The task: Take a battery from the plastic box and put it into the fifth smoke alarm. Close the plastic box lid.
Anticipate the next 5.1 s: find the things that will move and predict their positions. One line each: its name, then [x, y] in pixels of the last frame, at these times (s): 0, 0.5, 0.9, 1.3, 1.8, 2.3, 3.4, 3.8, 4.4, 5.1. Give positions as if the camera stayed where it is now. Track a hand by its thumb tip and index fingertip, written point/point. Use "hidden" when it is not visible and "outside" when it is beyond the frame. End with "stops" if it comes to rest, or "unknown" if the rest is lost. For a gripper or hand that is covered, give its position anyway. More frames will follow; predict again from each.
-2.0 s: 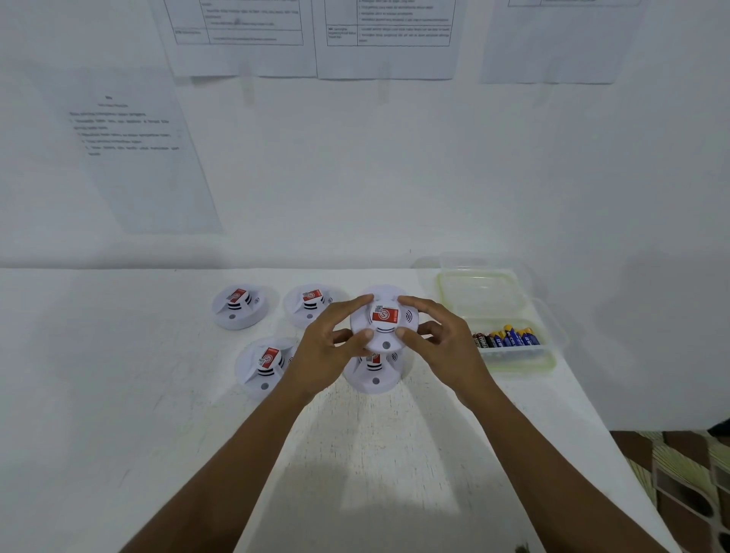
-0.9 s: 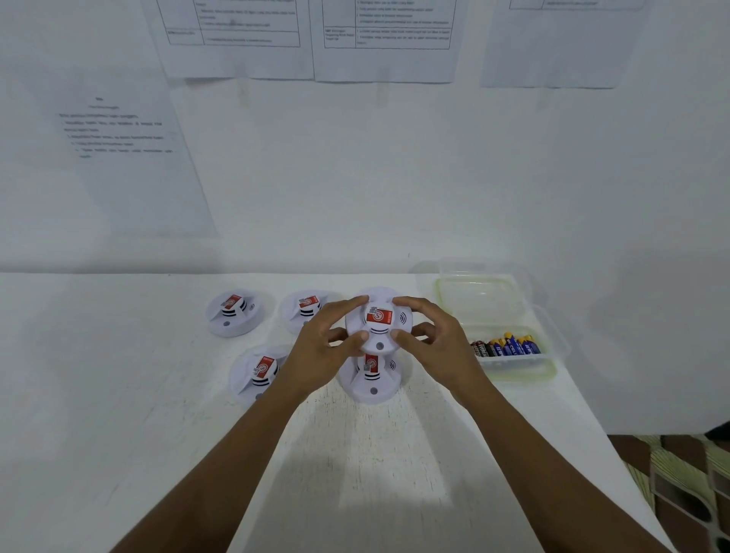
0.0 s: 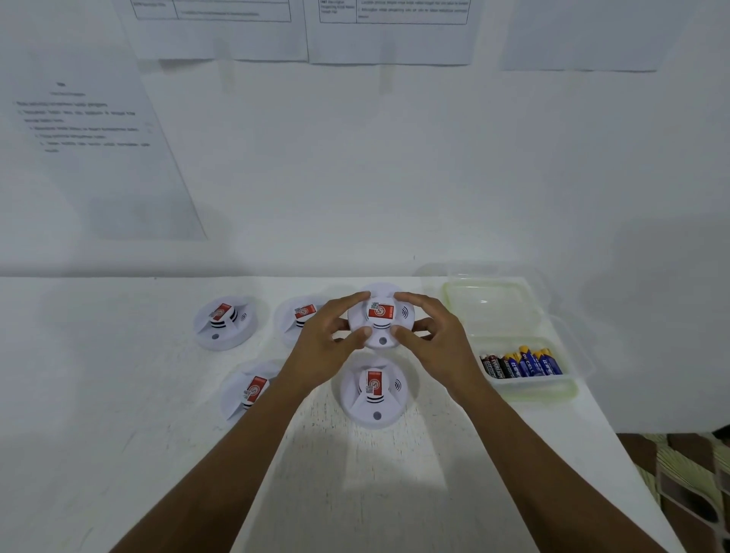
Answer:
clear plastic box of batteries: [519, 364] [519, 364] [519, 364] [519, 364] [519, 364] [516, 364] [523, 373] [534, 382] [534, 382] [528, 376]
clear lid with green rim: [524, 375] [524, 375] [524, 375] [524, 375] [524, 375] [524, 375] [675, 326] [552, 327] [529, 360] [527, 359]
left hand: [370, 325]/[366, 295] [367, 323]/[363, 294] [370, 322]/[366, 294] [373, 325]/[370, 297] [378, 313]/[369, 291] [519, 388]/[487, 310] [520, 405]/[477, 318] [471, 330]/[468, 316] [481, 370]/[469, 342] [523, 394]/[473, 320]
right hand: [394, 327]/[397, 296] [390, 325]/[392, 296] [392, 323]/[395, 295] [392, 326]/[395, 295] [398, 315]/[396, 294] [576, 345]/[567, 331] outside [621, 322]/[635, 298] [578, 359]/[586, 323] [558, 399]/[564, 321]

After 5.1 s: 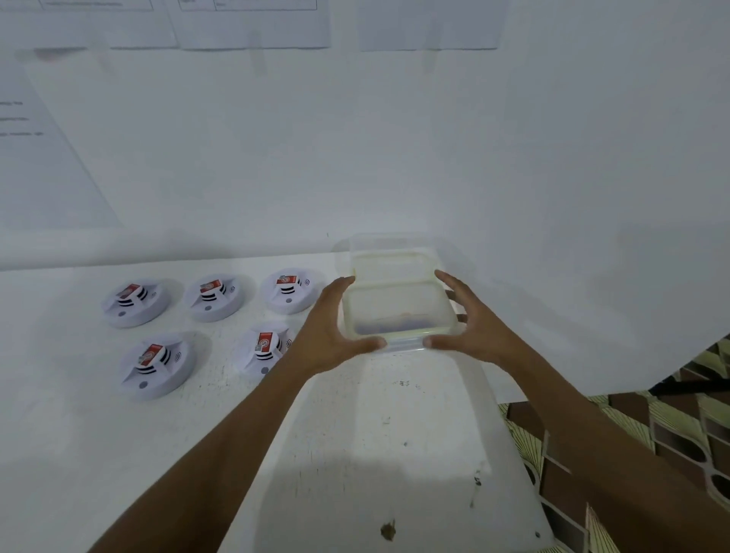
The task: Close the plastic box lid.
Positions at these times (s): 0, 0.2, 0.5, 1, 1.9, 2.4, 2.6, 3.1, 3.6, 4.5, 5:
clear lid with green rim: [394, 267] [394, 267] [394, 267] [394, 267] [420, 265] [467, 179] [422, 190] [391, 209] [392, 245] stops
empty clear plastic box: [394, 260] [394, 260] [394, 260] [394, 260] [395, 245] [391, 248] [391, 256] stops
left hand: [386, 337]/[353, 279] [388, 342]/[356, 279] [389, 323]/[358, 270] [390, 294]/[363, 267] [387, 259]/[358, 213] [385, 255]/[353, 211] [366, 223]/[348, 198] [331, 222]/[336, 213] [356, 256]/[349, 233] [379, 271]/[359, 227] [383, 248]/[359, 216]
right hand: [420, 340]/[433, 274] [413, 345]/[427, 270] [410, 331]/[422, 268] [426, 283]/[425, 267] [462, 265]/[471, 247] [528, 170]/[544, 143] [477, 183]/[498, 154] [448, 199]/[461, 177] [436, 244]/[445, 221] [404, 272]/[409, 216] [402, 237]/[408, 212]

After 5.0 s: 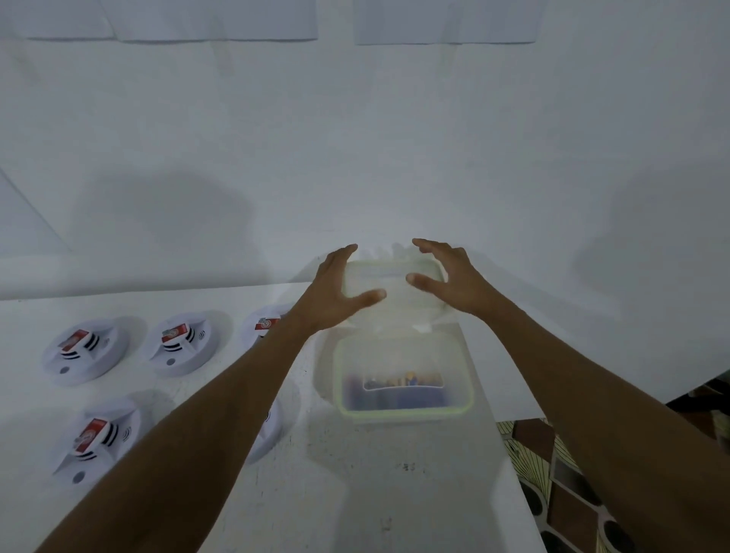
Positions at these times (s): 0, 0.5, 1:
left hand: [384, 289]/[355, 245] [372, 271]/[362, 254] [357, 266]/[340, 248]
right hand: [407, 275]/[413, 240] [401, 267]/[412, 255] [435, 256]/[443, 248]

